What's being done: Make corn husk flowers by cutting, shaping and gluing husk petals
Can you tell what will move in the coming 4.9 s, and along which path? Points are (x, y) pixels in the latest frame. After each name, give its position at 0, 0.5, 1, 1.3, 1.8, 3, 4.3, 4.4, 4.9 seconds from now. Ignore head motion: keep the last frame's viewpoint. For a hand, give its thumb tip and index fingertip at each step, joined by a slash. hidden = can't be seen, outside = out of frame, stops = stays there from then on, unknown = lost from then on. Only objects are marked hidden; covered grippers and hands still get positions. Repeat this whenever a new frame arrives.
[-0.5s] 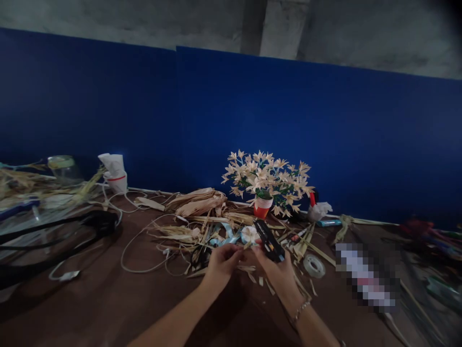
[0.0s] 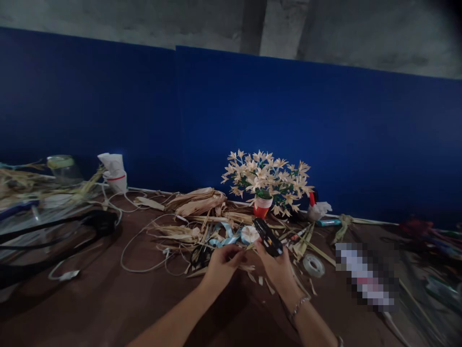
black hot glue gun: (269, 238) (269, 252) (256, 259) (256, 259) (257, 260) (297, 244) (316, 271) stops
small corn husk petal piece: (245, 249) (237, 248) (234, 246) (235, 245) (235, 246) (235, 249) (237, 253) (241, 253) (237, 248)
left hand: (246, 251)/(245, 256) (238, 243)/(239, 250) (236, 242)/(237, 251) (236, 243)/(237, 252) (236, 242)/(237, 252) (234, 241)/(236, 251) (235, 243)/(239, 249) stops
right hand: (257, 242)/(256, 241) (258, 255)/(259, 257) (254, 263)/(252, 263) (254, 263)/(253, 265) (256, 264)/(254, 266) (289, 266)/(289, 250) (251, 265)/(247, 265) (249, 261)/(244, 261) (242, 252)/(247, 250)

